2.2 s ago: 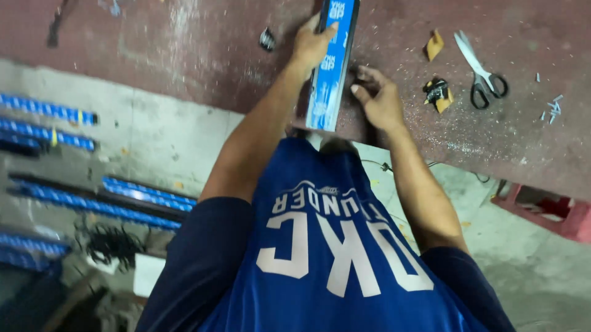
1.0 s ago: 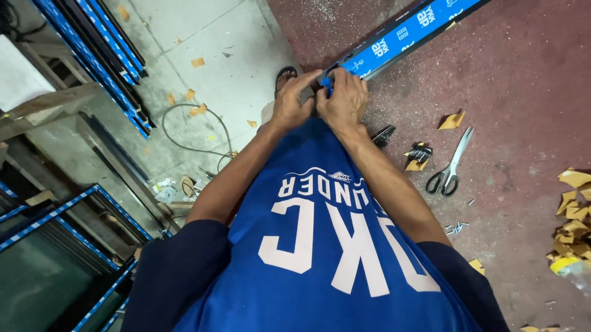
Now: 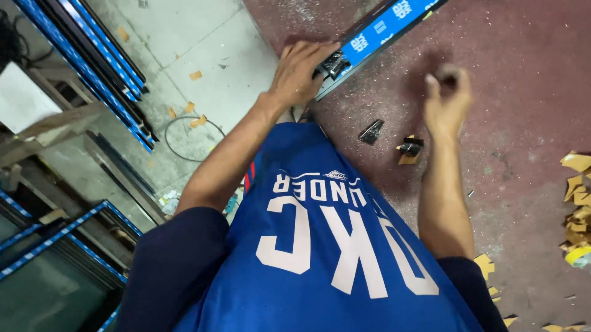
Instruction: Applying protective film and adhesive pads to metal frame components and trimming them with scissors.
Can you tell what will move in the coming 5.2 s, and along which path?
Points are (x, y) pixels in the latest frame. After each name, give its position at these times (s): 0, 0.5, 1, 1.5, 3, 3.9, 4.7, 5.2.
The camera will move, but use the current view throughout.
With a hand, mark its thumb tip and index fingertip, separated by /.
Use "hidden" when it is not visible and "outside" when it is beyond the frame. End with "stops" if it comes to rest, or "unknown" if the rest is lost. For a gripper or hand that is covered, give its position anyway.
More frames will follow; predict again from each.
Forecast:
metal frame bar with blue film: (374, 36) (367, 48) (367, 47) (376, 41) (353, 54) stops
black-handled scissors: (448, 157) (452, 158) (431, 171) (368, 109) (455, 124) (444, 140) stops
blue film scrap: (334, 65) (331, 67) (332, 66) (338, 69) (391, 109) stops
left hand: (317, 73)/(337, 43) (326, 70)/(334, 66) (326, 62)/(336, 67) (332, 58)/(344, 62) (351, 110)/(369, 101) (317, 114)/(330, 68) (389, 199)/(392, 197) (376, 190)/(378, 186)
right hand: (432, 76)/(440, 74) (442, 174)/(465, 165) (437, 184)/(441, 168) (372, 138)/(389, 107) (433, 141)/(453, 124) (339, 129)/(331, 97) (481, 267)/(490, 272) (480, 264)/(481, 266)

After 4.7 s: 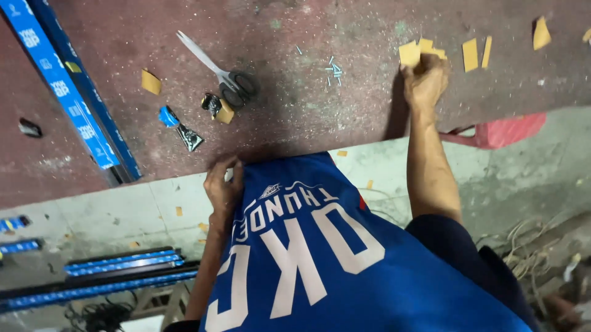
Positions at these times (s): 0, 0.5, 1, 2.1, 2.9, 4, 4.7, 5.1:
tan adhesive pad: (410, 54) (407, 55) (392, 74) (105, 185) (103, 186) (108, 183) stops
left hand: (235, 163)/(234, 159) (222, 170)/(219, 166) (180, 199)/(176, 196) (134, 179)/(80, 195) (124, 181)/(81, 194) (129, 177)/(84, 192) (130, 177)/(87, 190) (134, 175)/(89, 189)
right hand: (406, 65)/(417, 57) (408, 60)/(412, 60) (389, 56)/(404, 65) (111, 179)/(108, 178) (115, 184)/(106, 176) (120, 178)/(112, 175) (121, 175)/(115, 174) (126, 168)/(120, 168)

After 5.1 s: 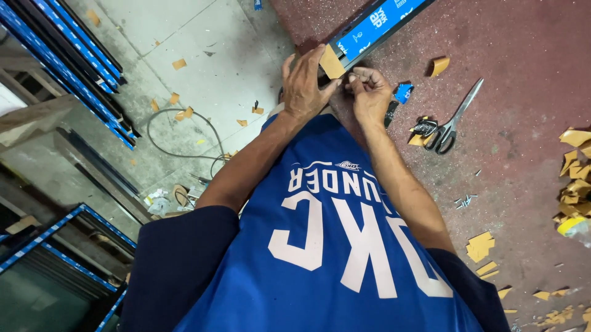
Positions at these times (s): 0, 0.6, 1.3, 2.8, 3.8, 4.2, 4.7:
tan adhesive pad: (331, 63) (344, 69) (344, 76) (357, 86) (337, 89) (347, 88) (337, 87)
left hand: (338, 81)/(323, 48) (350, 85)/(341, 58) (352, 95)/(349, 77) (358, 96)/(352, 86) (324, 97)/(323, 98) (348, 105)/(345, 105) (342, 107)/(333, 65)
right hand: (351, 75)/(352, 71) (357, 79)/(364, 67) (359, 88)/(369, 78) (357, 91)/(375, 93) (376, 109)/(386, 107) (351, 103)/(359, 99) (353, 98)/(359, 90)

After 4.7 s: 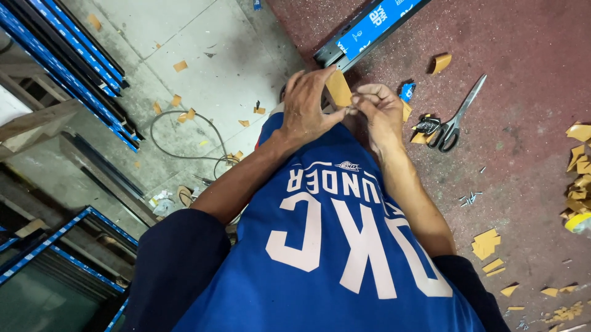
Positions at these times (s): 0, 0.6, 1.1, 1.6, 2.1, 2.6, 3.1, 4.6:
tan adhesive pad: (338, 89) (333, 65) (333, 62) (334, 63) (329, 63) stops
left hand: (344, 108)/(334, 66) (340, 84)/(324, 43) (338, 82)/(325, 38) (342, 83)/(324, 39) (337, 86)/(314, 46) stops
right hand: (354, 99)/(360, 90) (347, 79)/(355, 74) (350, 73)/(357, 67) (348, 73)/(356, 65) (345, 73)/(355, 66) (344, 73)/(356, 73) stops

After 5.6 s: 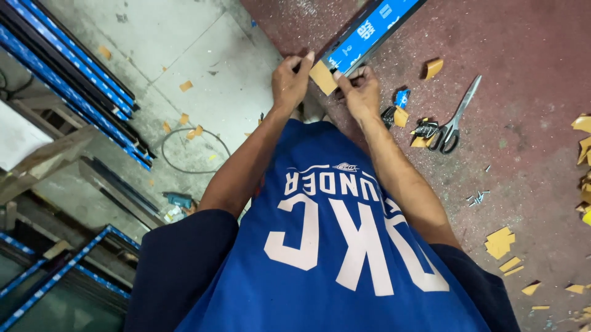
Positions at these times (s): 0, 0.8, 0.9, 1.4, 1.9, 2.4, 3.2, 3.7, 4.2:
metal frame bar with blue film: (368, 35) (383, 29) (382, 37) (400, 59) (413, 79) (413, 79) (404, 85) (408, 89) (406, 91)
black-handled scissors: (455, 120) (455, 120) (455, 120) (455, 120) (455, 120) (453, 115) (390, 124) (368, 139) (378, 136)
tan adhesive pad: (323, 77) (329, 84) (334, 89) hidden hidden hidden hidden hidden hidden
left hand: (312, 56)/(309, 71) (330, 97)/(318, 73) (336, 103)/(319, 75) (347, 113)/(341, 99) (344, 129)/(339, 116) (350, 111)/(341, 113) (359, 130)/(338, 93) (365, 127)/(342, 99) (361, 128)/(340, 99)
right hand: (337, 75)/(351, 79) (337, 46)/(372, 53) (341, 52)/(363, 57) (377, 82)/(376, 87) (402, 95)/(411, 96) (449, 121)/(462, 115) (391, 127)/(394, 112) (375, 142)/(372, 129) (379, 143)/(377, 130)

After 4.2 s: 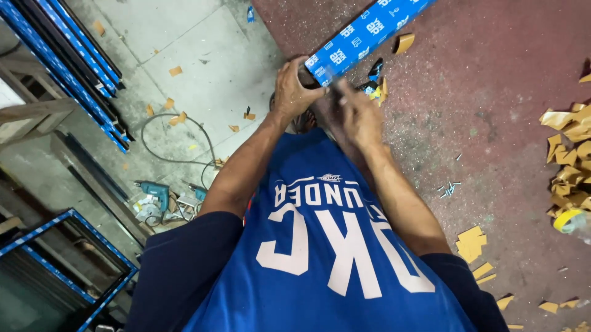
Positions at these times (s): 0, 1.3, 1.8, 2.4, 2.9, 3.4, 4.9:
metal frame bar with blue film: (366, 37) (375, 33) (382, 18) (389, 18) (389, 18) (397, 14) (396, 13)
black-handled scissors: (340, 91) (350, 83) (327, 75) (322, 85) (405, 91) (417, 105) (411, 109)
left hand: (326, 88)/(307, 56) (327, 100)/(301, 67) (319, 95)/(304, 77) (321, 96)/(307, 80) (322, 79)/(316, 79) (317, 74)/(316, 77) (338, 55)/(341, 51)
right hand: (342, 102)/(339, 83) (347, 92)/(341, 71) (327, 87)/(319, 77) (332, 95)/(320, 80) (401, 101)/(401, 83) (354, 62)/(359, 32) (404, 119)/(419, 102)

